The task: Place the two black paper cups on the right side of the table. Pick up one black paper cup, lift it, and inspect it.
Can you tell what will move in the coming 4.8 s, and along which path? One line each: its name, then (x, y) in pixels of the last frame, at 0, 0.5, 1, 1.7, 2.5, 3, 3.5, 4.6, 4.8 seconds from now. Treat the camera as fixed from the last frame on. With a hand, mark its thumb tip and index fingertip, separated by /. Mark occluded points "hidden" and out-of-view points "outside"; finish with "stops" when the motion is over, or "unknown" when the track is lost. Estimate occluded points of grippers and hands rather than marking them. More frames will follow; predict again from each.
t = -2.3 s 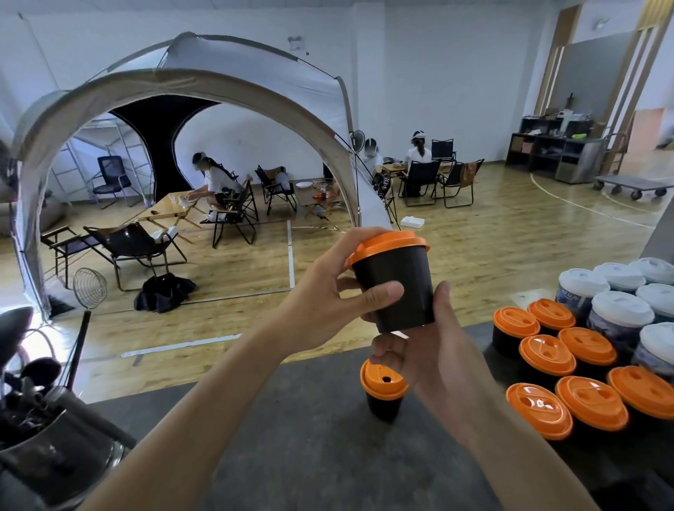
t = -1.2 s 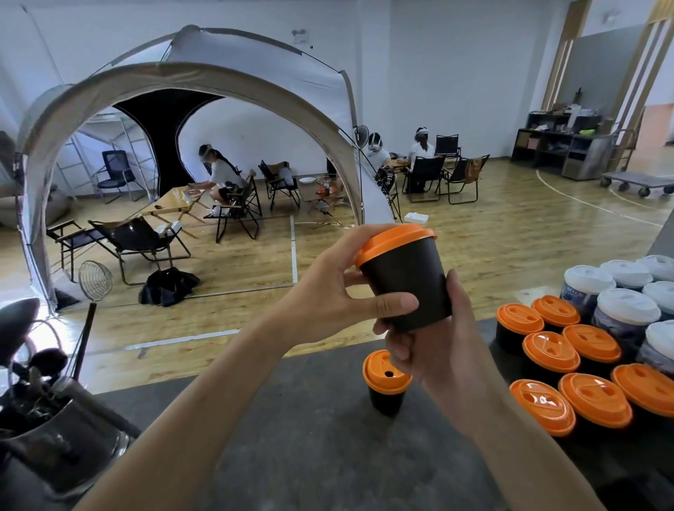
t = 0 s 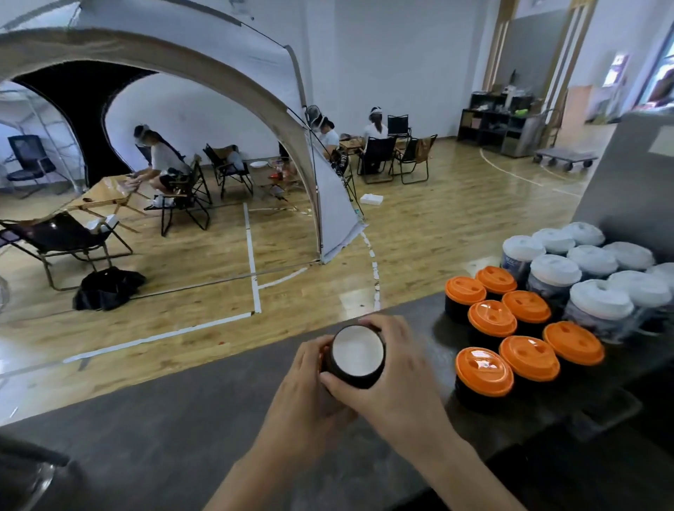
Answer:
matte black paper cup with orange lid: (355, 356) (406, 356) (440, 323) (438, 304) stops
matte black paper cup with orange lid: (482, 378) (482, 378) (482, 378) (482, 378) (461, 383) (432, 391) (470, 390) (458, 341) (458, 341)
left hand: (364, 403)/(341, 337) (388, 343)/(384, 329) (464, 337)/(430, 284) (454, 321)/(422, 280) (456, 367)/(466, 377) (394, 364)/(435, 374) (497, 371)/(458, 346) (430, 326)/(408, 301) (381, 359)/(346, 328)
right hand: (320, 381)/(354, 327) (406, 372)/(437, 345) (471, 429)/(499, 406) (482, 443)/(507, 410) (469, 392)/(467, 351) (436, 393)/(441, 350) (462, 420)/(484, 376) (471, 412)/(473, 385) (439, 398)/(434, 384)

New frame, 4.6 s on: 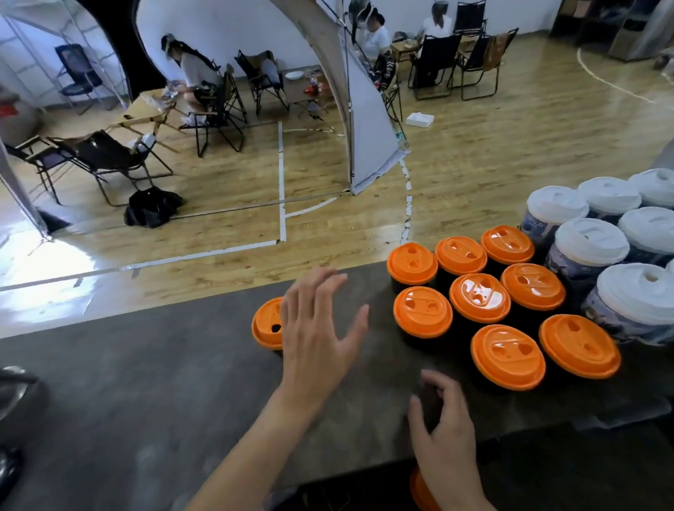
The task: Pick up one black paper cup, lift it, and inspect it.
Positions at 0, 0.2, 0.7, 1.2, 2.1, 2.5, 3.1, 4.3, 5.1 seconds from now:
glossy dark cup with orange lid: (271, 328) (288, 326) (286, 379) (230, 371) (193, 289) (205, 260) (230, 232) (145, 225) (170, 217)
left hand: (367, 309)/(341, 277) (316, 334)/(287, 293) (309, 405)/(276, 349) (201, 355)/(256, 340) (177, 270)/(221, 248) (193, 233)/(234, 222) (233, 211)/(256, 197) (127, 197)/(194, 182) (135, 189)/(216, 180)
right hand: (413, 403)/(420, 376) (373, 387)/(369, 371) (310, 362)/(294, 375) (251, 361)/(226, 385) (175, 313)/(193, 314) (208, 276)/(222, 280) (273, 238)/(216, 275) (142, 241)/(147, 268) (216, 227)/(138, 295)

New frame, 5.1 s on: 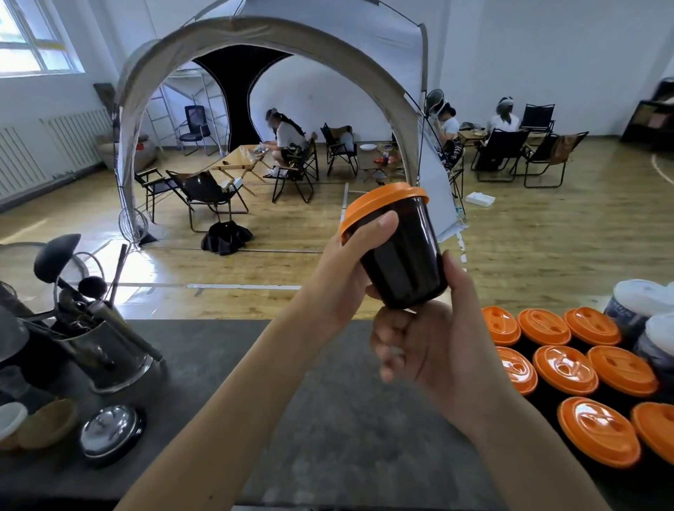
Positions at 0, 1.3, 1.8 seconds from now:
glossy dark cup with orange lid: (395, 245) (420, 304) (388, 352)
left hand: (399, 226)/(407, 227) (391, 297)/(419, 302) (362, 332)/(397, 359)
right hand: (441, 256)/(359, 290) (394, 305)/(428, 269) (374, 378)/(406, 333)

